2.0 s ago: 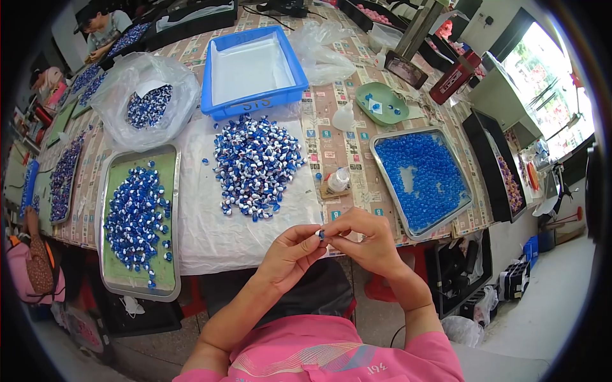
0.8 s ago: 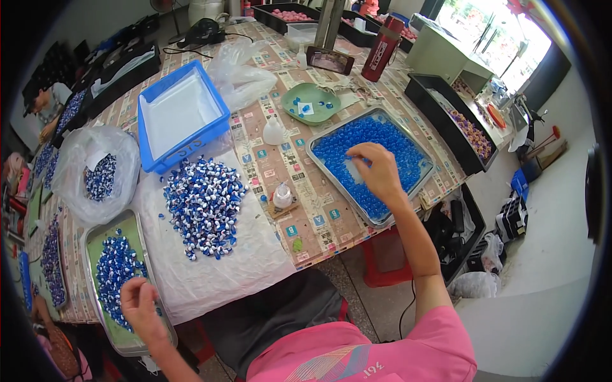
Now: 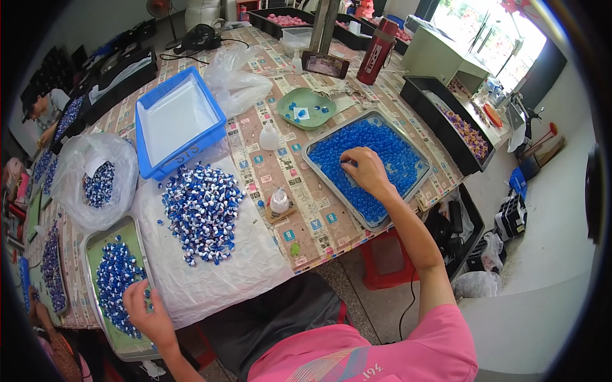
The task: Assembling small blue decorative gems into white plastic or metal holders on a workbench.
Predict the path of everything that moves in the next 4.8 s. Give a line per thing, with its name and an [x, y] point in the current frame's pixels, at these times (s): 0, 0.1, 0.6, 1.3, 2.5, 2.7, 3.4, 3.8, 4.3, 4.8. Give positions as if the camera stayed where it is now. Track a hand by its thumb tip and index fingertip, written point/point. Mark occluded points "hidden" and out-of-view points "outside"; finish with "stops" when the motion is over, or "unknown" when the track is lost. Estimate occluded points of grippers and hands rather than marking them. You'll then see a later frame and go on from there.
small blue gem: hidden hidden [329, 194] [293, 225] [275, 245] [275, 247] [275, 247] [276, 247] [265, 226] [245, 211]
blue and white gem holder: hidden hidden [193, 264] hidden [247, 268] [248, 268] [248, 268] [245, 269] [231, 273] [230, 279]
left hand: [150, 295]/[139, 285] [181, 281]/[172, 269] [193, 270]/[191, 262] [212, 277]/[208, 271] [244, 277]/[244, 261] [245, 277]/[245, 261] [247, 277]/[245, 262] [243, 278]/[240, 262] [226, 281]/[228, 266] [224, 285]/[227, 273]
right hand: [347, 166]/[345, 159] [347, 168]/[345, 161] [335, 197]/[329, 186] [295, 235]/[289, 223] [279, 251]/[271, 237] [279, 252]/[272, 241] [280, 254]/[272, 241] [281, 254]/[272, 243] [270, 232]/[265, 224] [250, 213]/[245, 204]

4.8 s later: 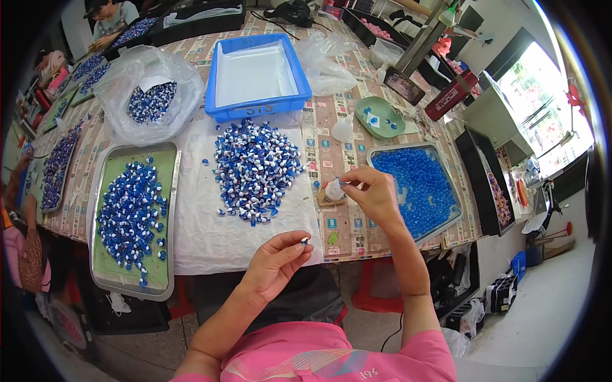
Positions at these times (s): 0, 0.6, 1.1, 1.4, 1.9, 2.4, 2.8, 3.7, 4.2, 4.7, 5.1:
small blue gem: [342, 184] [323, 233] [321, 243] hidden hidden hidden hidden hidden hidden hidden hidden
blue and white gem holder: [305, 242] [315, 233] [320, 242] [327, 248] hidden hidden hidden hidden hidden hidden hidden
small blue gem: hidden hidden hidden hidden hidden [412, 195] [377, 210] [350, 220] [359, 192] [344, 184] [327, 230]
blue and white gem holder: hidden hidden hidden hidden hidden hidden hidden [247, 213] [262, 223] [299, 241] [311, 236]
left hand: [298, 246]/[304, 235] [306, 238]/[310, 227] [312, 243]/[317, 234] [319, 245]/[322, 238] [140, 234]/[138, 227] [184, 232]/[180, 219] [260, 227]/[259, 211] [247, 220]/[245, 208] [258, 228]/[258, 217] [292, 244]/[298, 233] [304, 238]/[312, 228]
right hand: [346, 188]/[345, 179] [329, 237]/[326, 225] [330, 247]/[326, 238] [338, 247]/[333, 238] [422, 197]/[422, 190] [412, 199]/[412, 190] [378, 217]/[377, 200] [353, 227]/[352, 216] [364, 198]/[363, 190] [350, 189]/[347, 180] [334, 233]/[329, 221]

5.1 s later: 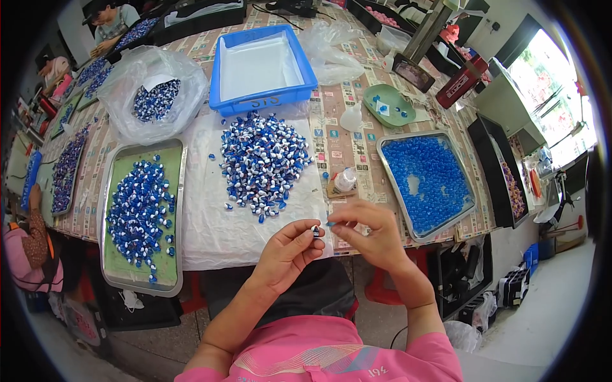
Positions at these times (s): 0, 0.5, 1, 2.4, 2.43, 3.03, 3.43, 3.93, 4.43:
small blue gem: [331, 224] [326, 241] [323, 244] hidden hidden hidden hidden hidden hidden
blue and white gem holder: [316, 231] [323, 239] [323, 248] hidden hidden hidden hidden hidden hidden
small blue gem: hidden hidden hidden [393, 202] [391, 202] [365, 208] [360, 190] [349, 178] [321, 230]
blue and white gem holder: hidden hidden hidden hidden hidden [295, 228] [305, 231] [306, 237] [315, 234]
left hand: [308, 233]/[317, 223] [317, 239]/[324, 231] [313, 245]/[317, 239] [250, 219]/[250, 205] [249, 218]/[249, 205] [295, 236]/[294, 221] [298, 233]/[304, 221] [299, 240]/[305, 229] [305, 237]/[311, 225]
right hand: [339, 228]/[334, 216] [336, 241]/[331, 232] [359, 245]/[352, 231] [395, 207]/[393, 194] [393, 208]/[391, 195] [367, 215]/[364, 203] [366, 198]/[363, 187] [354, 181]/[351, 171] [333, 236]/[326, 225]

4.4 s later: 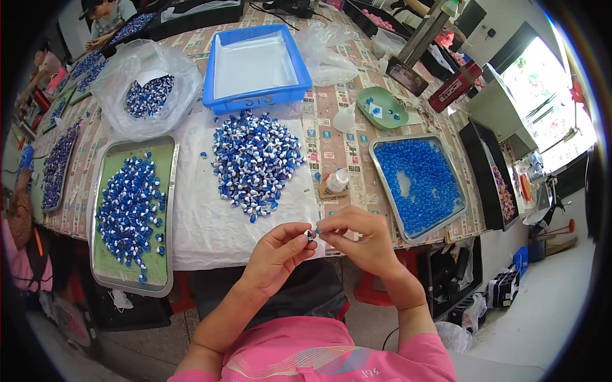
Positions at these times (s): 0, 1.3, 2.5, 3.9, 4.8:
small blue gem: [318, 231] [316, 252] hidden hidden hidden
blue and white gem holder: [310, 235] [314, 252] hidden hidden hidden
small blue gem: hidden hidden [421, 199] [376, 212] [372, 208]
left hand: [301, 238]/[306, 226] [309, 253]/[310, 245] [275, 224]/[276, 208] [278, 230]/[282, 219] [268, 223]/[270, 217]
right hand: [329, 237]/[322, 226] [364, 260]/[364, 249] [424, 204]/[424, 195] [376, 218]/[374, 206] [374, 214]/[373, 205]

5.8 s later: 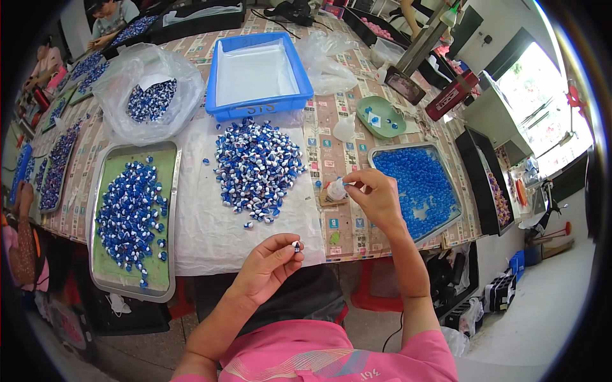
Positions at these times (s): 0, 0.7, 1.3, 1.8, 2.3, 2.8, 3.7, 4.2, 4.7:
small blue gem: [345, 185] [323, 245] [335, 256] hidden hidden hidden hidden hidden hidden
blue and white gem holder: [297, 246] [320, 244] [332, 255] hidden hidden hidden hidden hidden hidden
small blue gem: hidden hidden hidden hidden [422, 192] [386, 217] [361, 222] [358, 228] [353, 225]
blue and white gem holder: [249, 225] [249, 225] [249, 225] [249, 225] [249, 225] [249, 225] [270, 242] [303, 248] [302, 245]
left hand: [288, 248]/[295, 238] [312, 246]/[320, 237] [325, 255]/[330, 247] [149, 236]/[147, 227] [136, 243]/[134, 233] [265, 238]/[266, 224] [289, 244]/[289, 237] [317, 249]/[319, 240] [311, 247]/[315, 236]
right hand: [349, 189]/[348, 179] [333, 247]/[329, 237] [346, 259]/[343, 250] [431, 193]/[429, 187] [420, 197]/[422, 187] [386, 224]/[387, 208] [363, 227]/[362, 217] [354, 235]/[355, 220] [355, 232]/[351, 219]

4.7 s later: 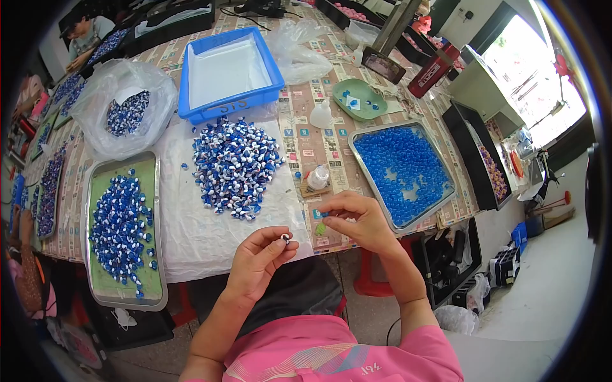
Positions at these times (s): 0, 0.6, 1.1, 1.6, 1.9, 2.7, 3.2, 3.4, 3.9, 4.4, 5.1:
small blue gem: [324, 215] [322, 177] [308, 187] [290, 242] [294, 249] hidden hidden hidden hidden hidden [144, 234]
blue and white gem holder: [285, 238] [285, 238] [289, 237] [298, 240] [300, 246] hidden hidden hidden hidden hidden [140, 243]
left hand: [280, 242]/[284, 230] [266, 247]/[271, 235] [265, 246]/[271, 234] [280, 244]/[286, 233] [285, 249]/[291, 241] [149, 267]/[143, 256] [129, 265]/[122, 256] [131, 261]/[124, 254] [142, 257]/[135, 249] [142, 255]/[135, 250] [140, 242]/[135, 232]
right hand: [327, 222]/[321, 208] [324, 183]/[322, 172] [315, 191]/[311, 181] [300, 247]/[293, 237] [304, 253]/[298, 246] [371, 333]/[368, 330] [383, 357]/[384, 370] [387, 365]/[384, 373] [374, 355]/[367, 354] [382, 354]/[371, 358] [363, 337]/[358, 347]

